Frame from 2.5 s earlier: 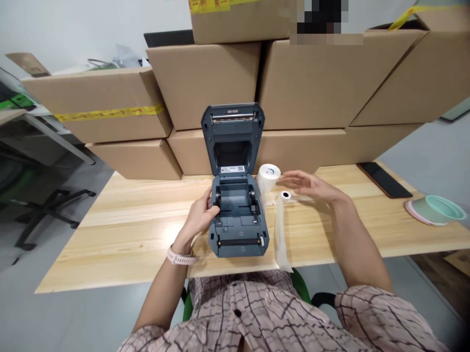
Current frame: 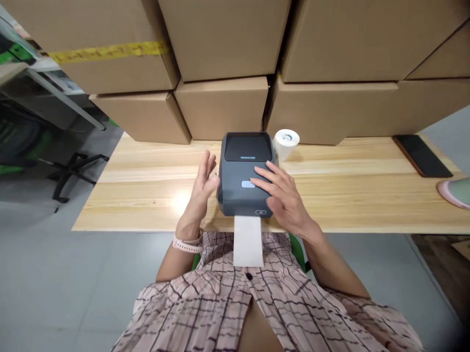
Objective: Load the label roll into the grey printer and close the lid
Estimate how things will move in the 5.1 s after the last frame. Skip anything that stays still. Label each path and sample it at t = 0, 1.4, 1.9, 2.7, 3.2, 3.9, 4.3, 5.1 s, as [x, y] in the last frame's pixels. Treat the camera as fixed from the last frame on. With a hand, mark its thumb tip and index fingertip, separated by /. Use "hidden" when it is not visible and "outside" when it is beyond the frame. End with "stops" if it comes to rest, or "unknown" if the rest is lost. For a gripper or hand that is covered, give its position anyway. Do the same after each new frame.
grey label printer with hinged lid: [246, 176] [247, 174] [245, 165] [246, 149] stops
small narrow white label roll: hidden hidden [244, 183] [244, 183] [242, 176] [315, 160] [306, 162] [306, 162]
large wide white label roll: [285, 145] [285, 145] [285, 145] [285, 145] [285, 145] [285, 145] [285, 145] [242, 157]
left hand: [218, 172]/[211, 150] [243, 233]/[230, 247] [206, 168]/[208, 173] [236, 171]/[226, 147] [229, 170]/[207, 143] [228, 169]/[213, 144] [227, 168]/[215, 144] [227, 171]/[217, 144]
right hand: [271, 198]/[252, 179] [245, 206]/[241, 192] [273, 199]/[271, 145] [251, 140]/[237, 137] [239, 172]/[235, 175] [312, 167]/[310, 156] [301, 157]/[300, 131] [238, 172]/[234, 150]

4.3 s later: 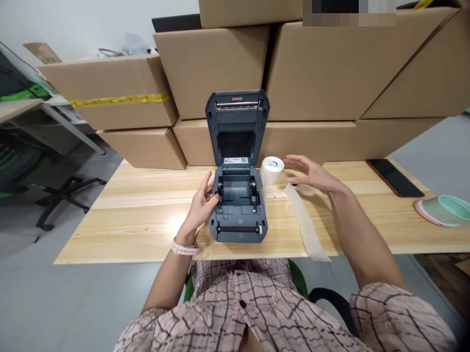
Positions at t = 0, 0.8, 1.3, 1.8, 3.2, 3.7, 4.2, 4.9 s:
grey label printer with hinged lid: [238, 181] [238, 181] [238, 181] [238, 181] [237, 198] stops
large wide white label roll: [272, 170] [231, 185] [230, 192] [233, 191] hidden hidden hidden hidden
left hand: [220, 194]/[209, 171] [220, 196]/[211, 171] [220, 196]/[212, 171] [227, 201]/[207, 178] [225, 219]/[205, 192] [216, 238]/[213, 238] [200, 222]/[208, 220] [205, 231]/[217, 201]
right hand: [287, 182]/[284, 159] [230, 197]/[226, 177] [229, 207]/[220, 191] [246, 267]/[226, 225] [256, 240]/[244, 213] [250, 241]/[241, 223] [255, 232]/[256, 207] [275, 234]/[267, 203]

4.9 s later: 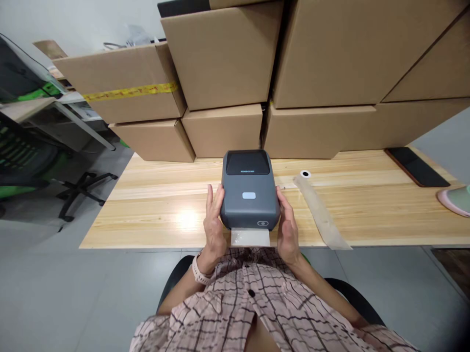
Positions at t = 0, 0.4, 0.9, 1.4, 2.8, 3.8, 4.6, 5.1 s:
grey label printer with hinged lid: [249, 189] [250, 185] [243, 164] [242, 163] [242, 163] [242, 163] [242, 163] [245, 178]
small narrow white label roll: [305, 177] [305, 177] [305, 177] [305, 177] [299, 183] [244, 184] stops
large wide white label roll: hidden hidden [246, 179] [244, 179] [280, 162] stops
left hand: [217, 217]/[228, 189] [210, 204]/[210, 157] [224, 171]/[217, 154] [227, 188]/[230, 169] [229, 190]/[234, 165] [232, 188]/[232, 165] [236, 177]/[231, 165] [211, 160]/[220, 161]
right hand: [286, 221]/[278, 192] [293, 208]/[283, 176] [261, 118]/[293, 71] [243, 192]/[222, 160] [297, 187]/[285, 181] [253, 233]/[241, 217] [285, 265]/[256, 233] unknown

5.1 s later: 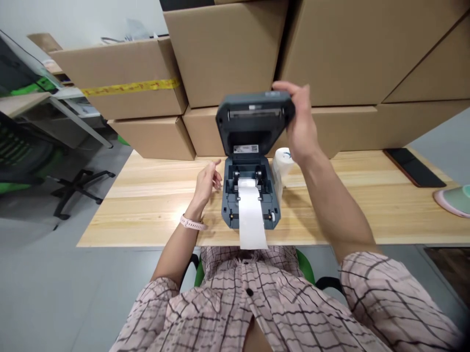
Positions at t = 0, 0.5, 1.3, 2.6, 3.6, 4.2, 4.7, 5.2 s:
grey label printer with hinged lid: [248, 176] [249, 187] [251, 187] [251, 165] [246, 162] stops
small narrow white label roll: [247, 184] [247, 184] [247, 184] [247, 184] [246, 185] [317, 173] [306, 176] [306, 176]
large wide white label roll: [283, 161] [283, 161] [283, 161] [283, 161] [283, 161] [283, 161] [284, 161] [267, 156]
left hand: [212, 158]/[221, 159] [237, 203]/[220, 179] [251, 234]/[252, 260] [227, 167]/[220, 151] [231, 186]/[221, 158] [232, 185]/[222, 159] [231, 185]/[225, 157] [231, 185]/[226, 158]

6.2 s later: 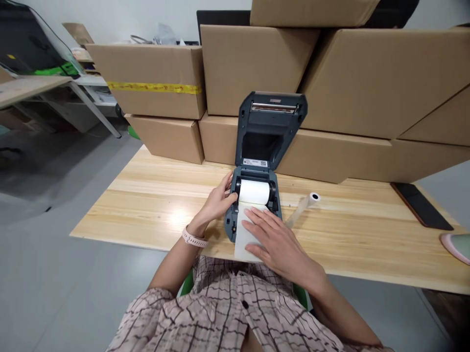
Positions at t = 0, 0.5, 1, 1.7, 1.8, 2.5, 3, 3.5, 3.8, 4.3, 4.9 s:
grey label printer with hinged lid: [256, 173] [256, 173] [257, 186] [258, 201] [258, 201] [259, 203] [259, 203] [258, 203] [265, 198] [259, 174] [258, 178]
left hand: [239, 194]/[236, 169] [247, 225]/[226, 194] [249, 236]/[226, 199] [248, 215]/[226, 184] [246, 216]/[221, 186] [244, 253]/[240, 275] [221, 230]/[223, 245] [233, 235]/[226, 205] [227, 213]/[228, 183] [241, 197]/[240, 170] [234, 197]/[240, 181]
right hand: [246, 247]/[237, 224] [250, 258]/[241, 227] unknown

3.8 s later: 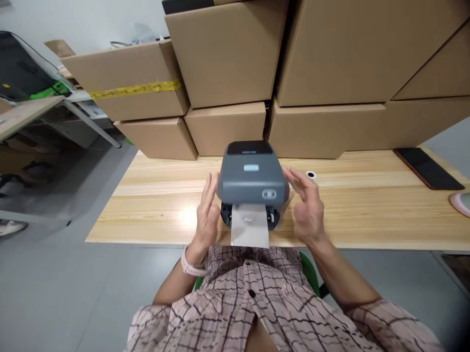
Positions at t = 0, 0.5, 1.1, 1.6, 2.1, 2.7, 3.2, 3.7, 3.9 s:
grey label printer with hinged lid: [251, 182] [248, 161] [246, 165] stops
small narrow white label roll: [311, 177] [311, 177] [311, 177] [311, 177] [311, 177] [247, 180] [244, 188] stops
large wide white label roll: [247, 179] [247, 179] [246, 180] [305, 150] [291, 162] stops
left hand: [217, 202]/[217, 174] [235, 186]/[231, 160] [228, 187]/[233, 172] [229, 188]/[234, 170] [228, 187]/[233, 168] [228, 187]/[234, 171] [232, 185]/[235, 170] [234, 185]/[233, 169] [236, 184]/[232, 169]
right hand: [293, 204]/[289, 168] [268, 102]/[277, 73] [242, 190]/[228, 162] [298, 163]/[295, 122] [305, 170]/[302, 143] [248, 185]/[240, 177] [249, 211]/[239, 208] [259, 226]/[239, 219] [262, 226]/[243, 219]

